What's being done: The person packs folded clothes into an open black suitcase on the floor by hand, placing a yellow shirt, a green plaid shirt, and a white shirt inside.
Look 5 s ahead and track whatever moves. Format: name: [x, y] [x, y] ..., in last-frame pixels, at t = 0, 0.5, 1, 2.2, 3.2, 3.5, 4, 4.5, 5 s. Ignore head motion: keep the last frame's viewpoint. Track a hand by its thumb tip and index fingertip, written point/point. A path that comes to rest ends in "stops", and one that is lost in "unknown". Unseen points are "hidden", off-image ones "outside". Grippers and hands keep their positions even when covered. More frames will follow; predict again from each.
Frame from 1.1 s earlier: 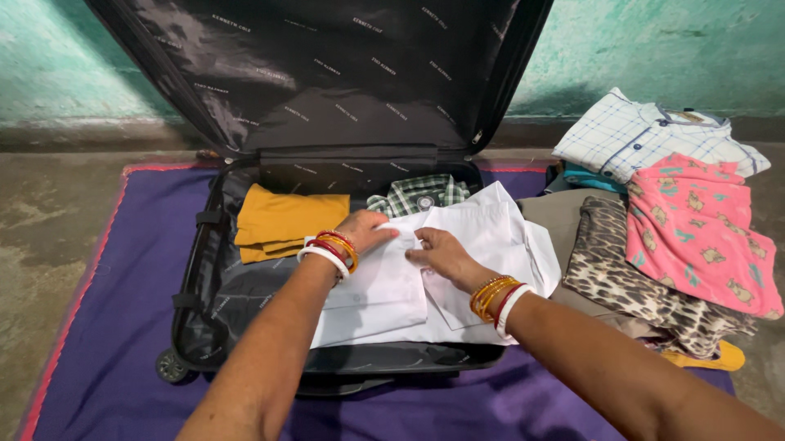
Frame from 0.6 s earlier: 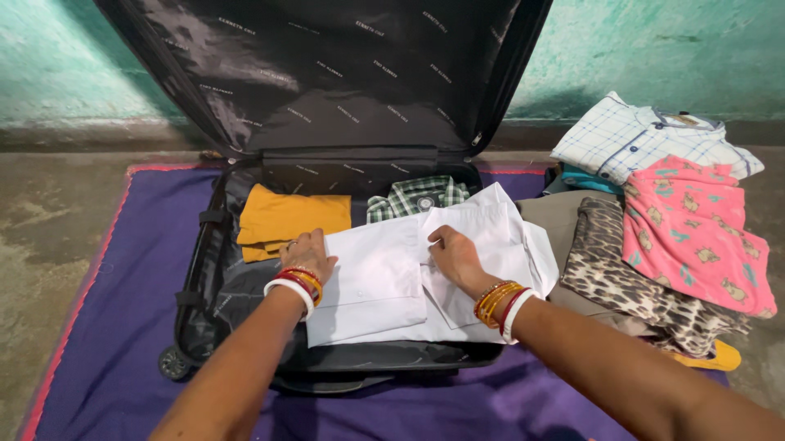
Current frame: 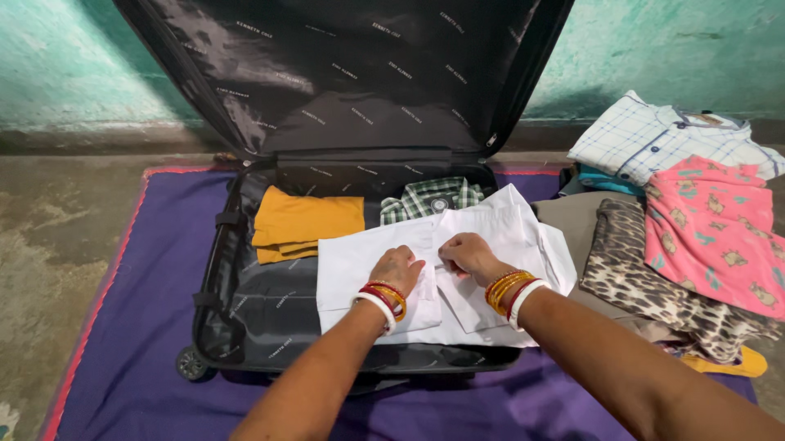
left hand: [422, 263]/[410, 260] [416, 266]/[406, 252] [412, 255]/[405, 248] [323, 288]/[303, 284] [339, 257]/[345, 235] [338, 249]/[333, 241] [318, 250]/[301, 241] [332, 282]/[313, 285] [332, 295]/[317, 292]
right hand: [441, 254]/[443, 258] [426, 249]/[428, 251] [436, 268]/[439, 264] [424, 280]/[425, 264] [427, 240]/[440, 225] [428, 240]/[436, 233] [429, 228]/[430, 207] [423, 246]/[419, 230] [419, 268]/[426, 254]

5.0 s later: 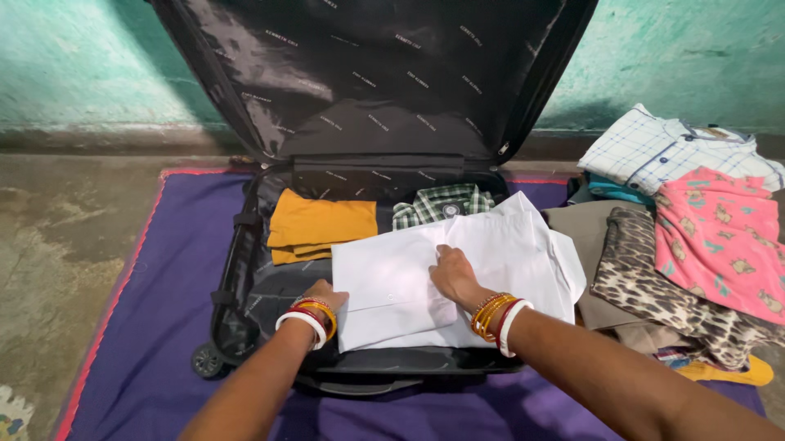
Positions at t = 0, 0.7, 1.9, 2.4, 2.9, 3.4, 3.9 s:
white shirt: [456, 277] [459, 271] [503, 269] [496, 272] [482, 271] [472, 251] [450, 232]
left hand: [345, 295]/[330, 292] [368, 263]/[376, 254] [541, 263]/[530, 257] [461, 247]/[446, 233] [452, 245]/[423, 237] [427, 205]/[426, 223] [375, 184]/[385, 191]
right hand: [432, 270]/[438, 257] [423, 257]/[432, 251] [536, 237]/[527, 239] [546, 250]/[557, 233] [518, 262]/[539, 258] [484, 241]/[473, 228] [477, 266]/[452, 250]

